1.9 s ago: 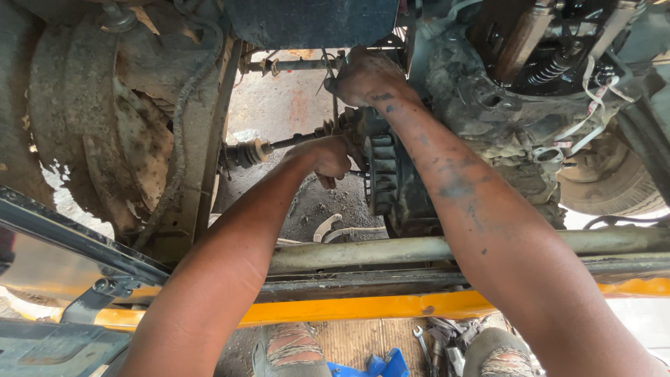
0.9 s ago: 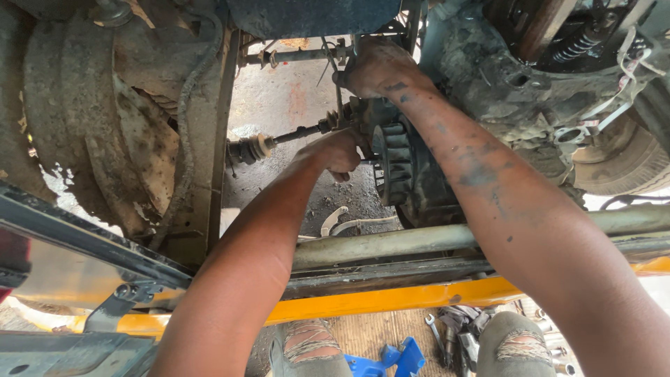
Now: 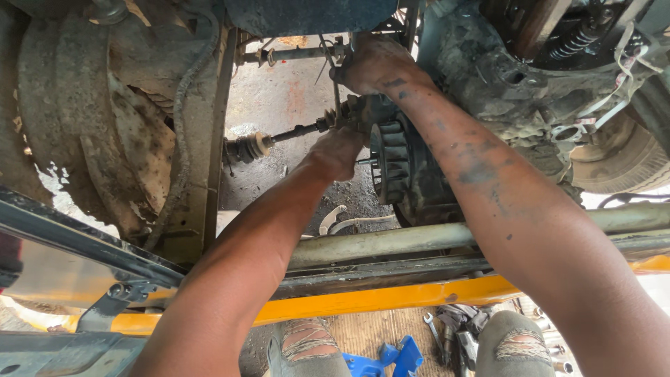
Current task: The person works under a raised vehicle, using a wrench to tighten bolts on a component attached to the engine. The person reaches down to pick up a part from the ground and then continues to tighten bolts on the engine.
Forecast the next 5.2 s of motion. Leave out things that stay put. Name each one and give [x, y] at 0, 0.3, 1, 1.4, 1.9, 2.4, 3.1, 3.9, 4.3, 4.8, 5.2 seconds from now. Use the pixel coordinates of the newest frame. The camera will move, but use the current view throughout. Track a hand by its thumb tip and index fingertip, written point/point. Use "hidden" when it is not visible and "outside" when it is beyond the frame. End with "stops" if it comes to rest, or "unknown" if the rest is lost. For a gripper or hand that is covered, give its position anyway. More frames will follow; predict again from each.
left hand: [342, 165]/[359, 143] [345, 165]/[362, 143] [344, 163]/[358, 145] [346, 161]/[355, 152] [350, 159]/[359, 150] [343, 168]/[358, 147] [346, 167]/[368, 143] [349, 173]/[358, 154] [352, 154]/[357, 142] [347, 170]/[345, 168] [347, 164]/[347, 162]
right hand: [333, 73]/[366, 54] [333, 70]/[368, 47] [339, 69]/[370, 47] [335, 67]/[366, 51] [337, 67]/[367, 56] [335, 65]/[367, 45] [339, 57]/[366, 42] [340, 60]/[369, 43] stops

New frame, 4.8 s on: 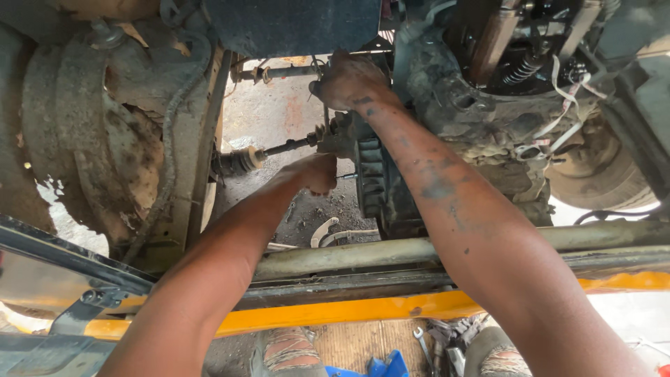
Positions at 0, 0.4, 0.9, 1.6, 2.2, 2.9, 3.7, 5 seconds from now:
silver ring wrench: hidden hidden hidden [324, 141] [327, 132] [310, 138] [322, 138] [323, 128]
left hand: [328, 184]/[327, 182] [327, 179]/[327, 176] [328, 187]/[349, 156] [322, 188]/[332, 180] [321, 187]/[330, 178] [318, 184]/[335, 172] [319, 181]/[326, 178] [321, 177]/[323, 172]
right hand: [311, 84]/[342, 65] [308, 85]/[340, 66] [311, 52]/[333, 55] [337, 11]/[328, 59] [346, 20]/[332, 64] [281, 75]/[286, 94] [329, 142]/[332, 131] [314, 95]/[323, 84]

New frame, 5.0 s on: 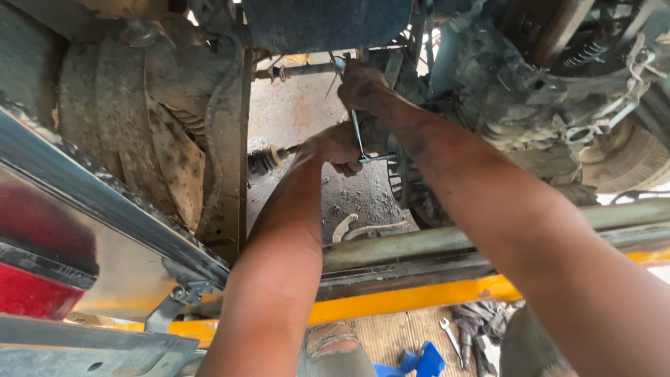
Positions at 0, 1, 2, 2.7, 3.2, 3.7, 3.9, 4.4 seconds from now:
silver ring wrench: [354, 117] [356, 108] [367, 92] [379, 106] [378, 103] [373, 103] [367, 106] [362, 105]
left hand: [356, 167]/[356, 162] [361, 169]/[362, 143] [415, 195]/[409, 157] [359, 172]/[351, 161] [353, 161]/[353, 168] [357, 160]/[360, 177] [361, 167]/[362, 181] [368, 166]/[357, 161]
right hand: [343, 84]/[350, 73] [347, 73]/[357, 61] [364, 83]/[360, 54] [388, 92]/[370, 60] [376, 74]/[381, 48] [377, 83]/[382, 59] [369, 87]/[375, 63] [356, 74]/[356, 67]

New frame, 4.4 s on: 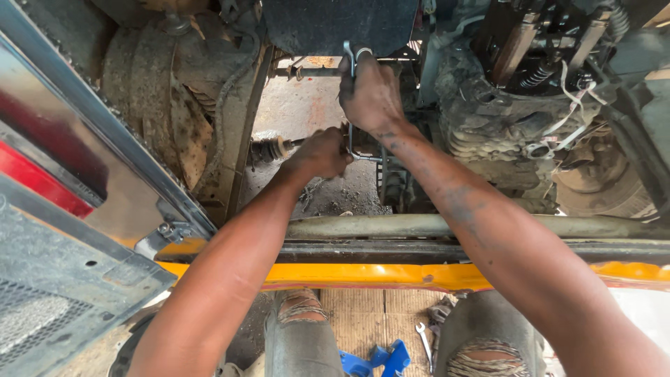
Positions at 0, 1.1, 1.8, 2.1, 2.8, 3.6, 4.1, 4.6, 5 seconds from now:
silver ring wrench: [351, 105] [348, 127] [362, 115] [362, 104] [351, 97] [342, 101] [336, 97] [349, 95] [349, 91]
long steel bolt: [368, 158] hidden [365, 154] [365, 154] hidden hidden hidden hidden [355, 140]
left hand: [353, 160]/[346, 156] [394, 167]/[399, 138] [339, 154]/[335, 150] [342, 162]/[338, 162] [366, 182]/[371, 145] [390, 172]/[394, 147] [395, 151]/[394, 130] [330, 149]/[327, 140] [337, 137]/[337, 137]
right hand: [347, 77]/[348, 72] [352, 134]/[351, 127] [365, 107]/[366, 70] [364, 82]/[372, 65] [348, 69]/[353, 55] [342, 87]/[341, 74] [341, 101]/[327, 92] [350, 57]/[350, 55] [345, 50]/[348, 45]

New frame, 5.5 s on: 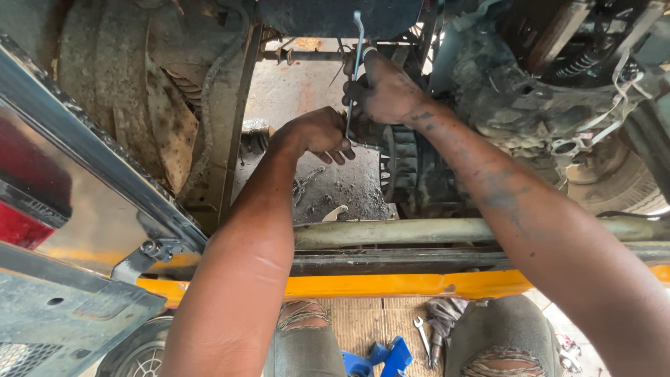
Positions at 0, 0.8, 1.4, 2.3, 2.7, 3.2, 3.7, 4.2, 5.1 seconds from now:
silver ring wrench: [354, 80] [360, 110] [354, 120] [354, 117] [359, 156] [345, 107] [357, 127] [359, 101] [355, 95]
long steel bolt: [366, 147] [372, 166] [373, 170] [376, 165] [372, 160] [368, 155] [370, 152] [372, 150] hidden
left hand: [346, 142]/[350, 143] [356, 168]/[358, 174] [353, 174]/[354, 166] [349, 170]/[355, 157] [354, 163]/[358, 146] [345, 161]/[347, 146] [366, 166]/[357, 133] [358, 165]/[351, 136] [389, 188]/[372, 146]
right hand: [350, 89]/[364, 87] [358, 112]/[369, 100] [355, 117]/[352, 109] [349, 102]/[353, 100] [393, 162]/[381, 146] [343, 90]/[349, 87] [362, 134]/[365, 132] [357, 81]/[365, 72] [351, 99]/[360, 82]

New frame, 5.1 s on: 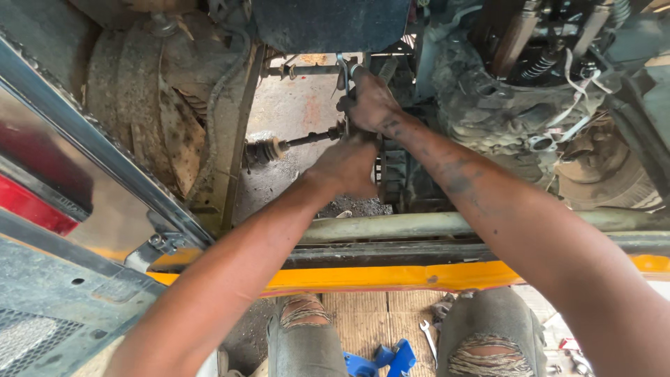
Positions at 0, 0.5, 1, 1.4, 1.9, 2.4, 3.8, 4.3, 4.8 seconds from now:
silver ring wrench: [347, 103] [339, 114] [340, 115] [345, 115] [355, 121] [346, 124] [340, 122] [348, 121] [353, 120]
left hand: [380, 187]/[364, 149] [375, 192]/[383, 150] [383, 174]/[380, 156] [385, 180]/[371, 165] [342, 162]/[350, 152] [346, 162]/[352, 149] [387, 172]/[384, 157] [331, 166]/[326, 156] [335, 166]/[345, 153]
right hand: [343, 106]/[351, 90] [335, 108]/[340, 92] [345, 125]/[343, 120] [347, 123]/[346, 112] [354, 110]/[356, 96] [337, 101]/[340, 95] [346, 124]/[349, 120] [345, 110]/[348, 102] [352, 98]/[356, 87]

